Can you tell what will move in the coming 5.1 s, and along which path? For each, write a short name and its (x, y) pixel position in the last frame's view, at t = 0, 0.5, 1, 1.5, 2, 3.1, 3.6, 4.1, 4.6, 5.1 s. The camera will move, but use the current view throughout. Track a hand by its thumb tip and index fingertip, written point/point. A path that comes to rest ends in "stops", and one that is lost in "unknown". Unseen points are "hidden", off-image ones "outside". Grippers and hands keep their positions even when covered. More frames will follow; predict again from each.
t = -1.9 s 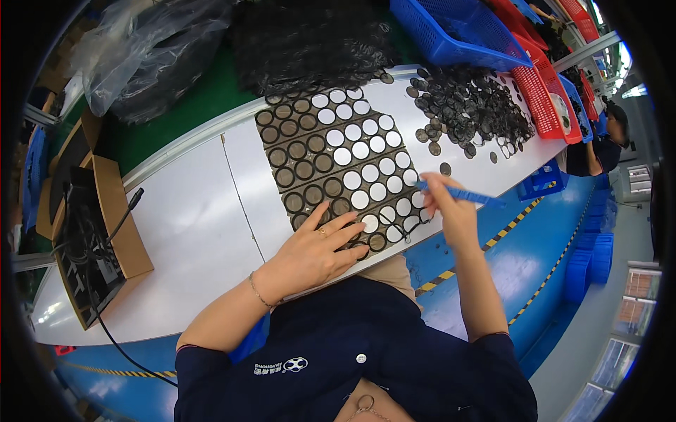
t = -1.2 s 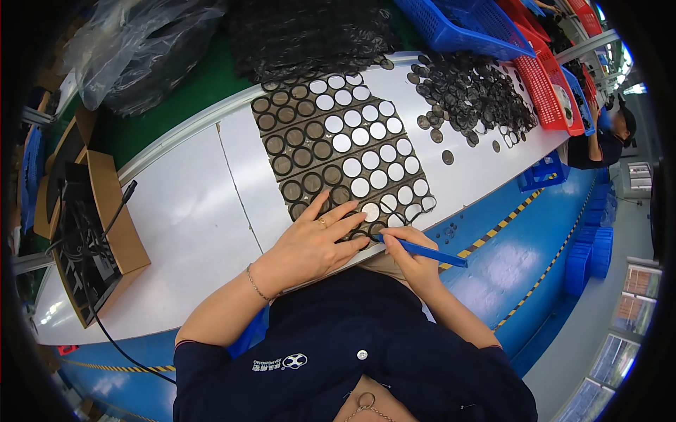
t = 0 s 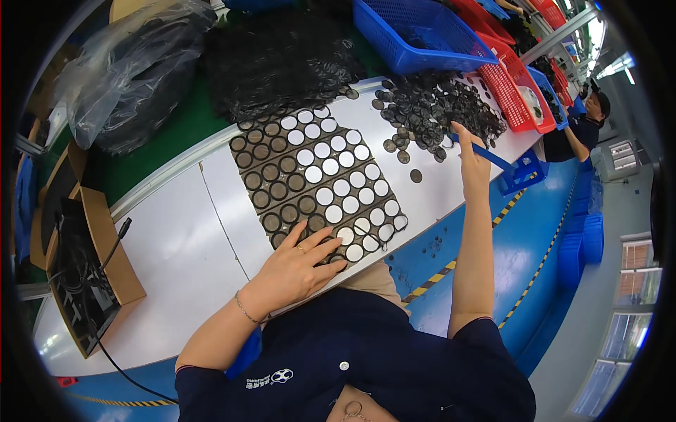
blue flat pick tool: (482, 152) (428, 252) (384, 286) (434, 217) (376, 261) (428, 204) (363, 238) (348, 266) (362, 214) (335, 246)
left hand: (330, 277)/(345, 264) (322, 282)/(338, 264) (315, 297)/(331, 275) (317, 295)/(328, 277) (310, 283)/(323, 262) (309, 280)/(318, 260) (305, 262)/(311, 238) (304, 263)/(309, 240) (300, 229)/(289, 188) (299, 230)/(284, 189)
right hand: (458, 134)/(449, 133) (393, 236)/(391, 225) (346, 276)/(345, 269) (403, 195)/(402, 180) (337, 256)/(335, 246) (386, 187)/(383, 176) (327, 233)/(324, 226) (322, 237)/(316, 225) (319, 212)/(316, 203) (312, 217)/(308, 206)

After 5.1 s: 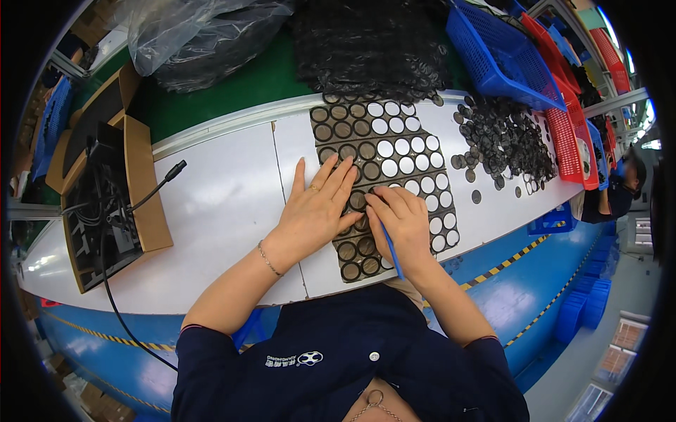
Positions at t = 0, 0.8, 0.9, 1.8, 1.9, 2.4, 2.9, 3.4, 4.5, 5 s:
blue flat pick tool: (389, 243) (417, 184) (417, 184) (417, 158) (411, 163) (405, 173) (437, 142) (406, 137) (401, 115) (384, 133)
left hand: (355, 217)/(352, 172) (353, 199)/(343, 156) unknown
right hand: (374, 208)/(373, 196) (377, 174)/(372, 169) (377, 173)/(372, 169) (381, 150)/(374, 145) (374, 152)/(368, 148) (369, 161)/(367, 151) (403, 124)/(397, 122) (367, 130)/(363, 130) (364, 109)/(361, 111) (359, 115)/(361, 109)

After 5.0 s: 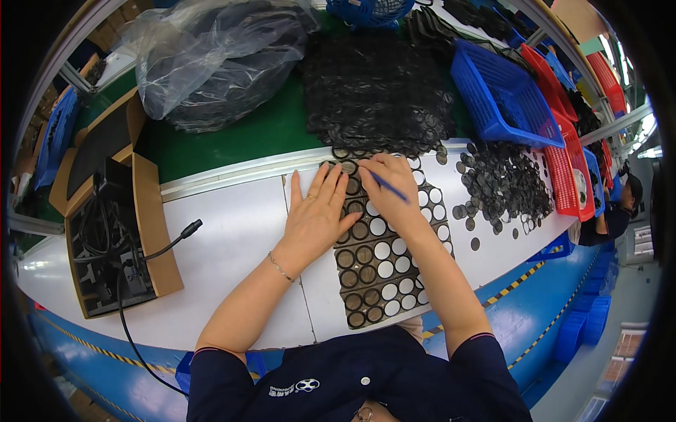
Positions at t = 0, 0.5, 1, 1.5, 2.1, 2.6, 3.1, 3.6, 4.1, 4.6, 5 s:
blue flat pick tool: (388, 186) (434, 176) (390, 169) (432, 176) (391, 190) (394, 209) (487, 193) (412, 229) (393, 220) (469, 211) (399, 237)
right hand: (363, 168)/(366, 161) (399, 163)/(395, 159) (349, 166)/(347, 165) (417, 158)/(419, 149) (353, 186)/(349, 183) (390, 177)/(393, 165) (471, 170)/(474, 163) (373, 216)/(369, 207) (357, 212)/(354, 207) (446, 186)/(449, 179) (360, 232)/(357, 226)

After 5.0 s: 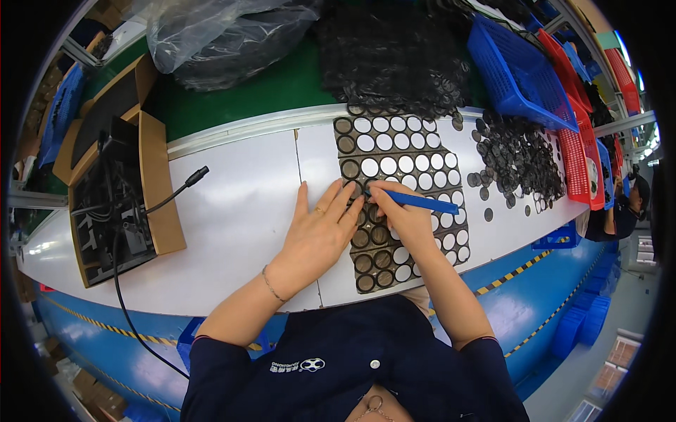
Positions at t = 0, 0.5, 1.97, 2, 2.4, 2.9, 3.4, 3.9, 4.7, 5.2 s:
blue flat pick tool: (414, 200) (414, 207) (427, 244) (427, 246) (421, 246) (426, 261) (420, 280) (419, 281) (422, 295) (400, 320)
left hand: (351, 228)/(359, 200) (352, 228)/(359, 199) (345, 245)/(361, 240) (345, 246)/(361, 240) (346, 246)/(360, 241) (344, 247)/(359, 241) (351, 280)/(370, 264) (352, 285)/(370, 270) (351, 294)/(368, 283) (350, 293)/(370, 282)
right hand: (374, 192)/(371, 186) (374, 194)/(374, 183) (395, 228)/(389, 224) (389, 231)/(383, 227) (380, 237)/(377, 232) (420, 214)/(422, 202) (390, 268)/(384, 260) (388, 271)/(384, 262) (392, 282)/(386, 273) (388, 286)/(386, 275)

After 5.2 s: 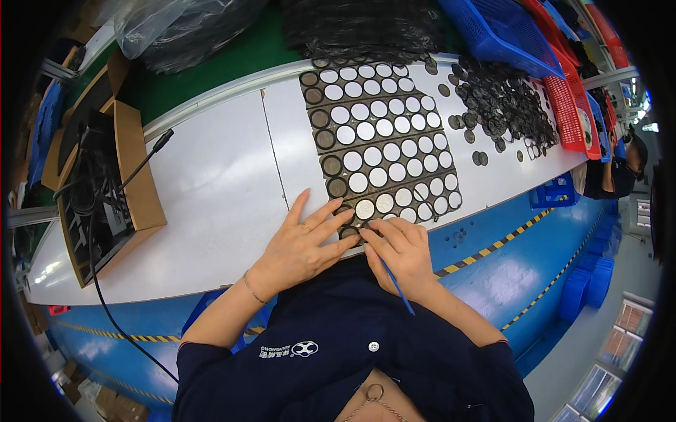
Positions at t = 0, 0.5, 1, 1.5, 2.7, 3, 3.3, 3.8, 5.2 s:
blue flat pick tool: (393, 277) (423, 247) (403, 273) (516, 172) (467, 207) (414, 225) (398, 232) (432, 214) (390, 206)
left hand: (337, 254)/(356, 239) (324, 258)/(344, 244) (331, 260)/(347, 244) (326, 259)/(342, 245) (323, 260)/(337, 250) (322, 247)/(336, 232) (322, 244)/(336, 227) (321, 244)/(334, 229) (313, 216)/(324, 201)
right hand: (376, 242)/(371, 228) (383, 234)/(380, 220) (376, 243)/(372, 230) (489, 144)/(485, 134) (450, 161)/(450, 145) (374, 215)/(370, 203) (350, 230)/(349, 219) (414, 171)/(414, 156) (347, 204)/(343, 191)

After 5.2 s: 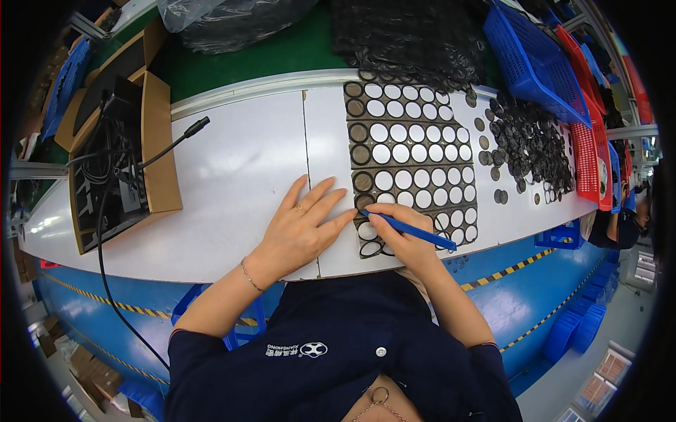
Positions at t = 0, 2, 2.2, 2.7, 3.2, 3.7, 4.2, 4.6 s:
blue flat pick tool: (412, 230) (409, 175) (409, 173) (388, 209) (410, 144) (406, 143) (500, 137) (399, 114)
left hand: (334, 226)/(349, 214) (328, 180)/(347, 165) (329, 180)/(347, 164) (328, 178)/(343, 166) (323, 161)/(341, 144) (325, 161)/(343, 144) (323, 146)/(340, 127) (321, 136)/(340, 119)
right hand: (371, 221)/(369, 207) (370, 164)/(366, 154) (366, 165)/(362, 154) (381, 160)/(382, 143) (368, 137)/(365, 131) (362, 141)/(359, 134) (467, 108)/(464, 103) (358, 109)/(354, 109)

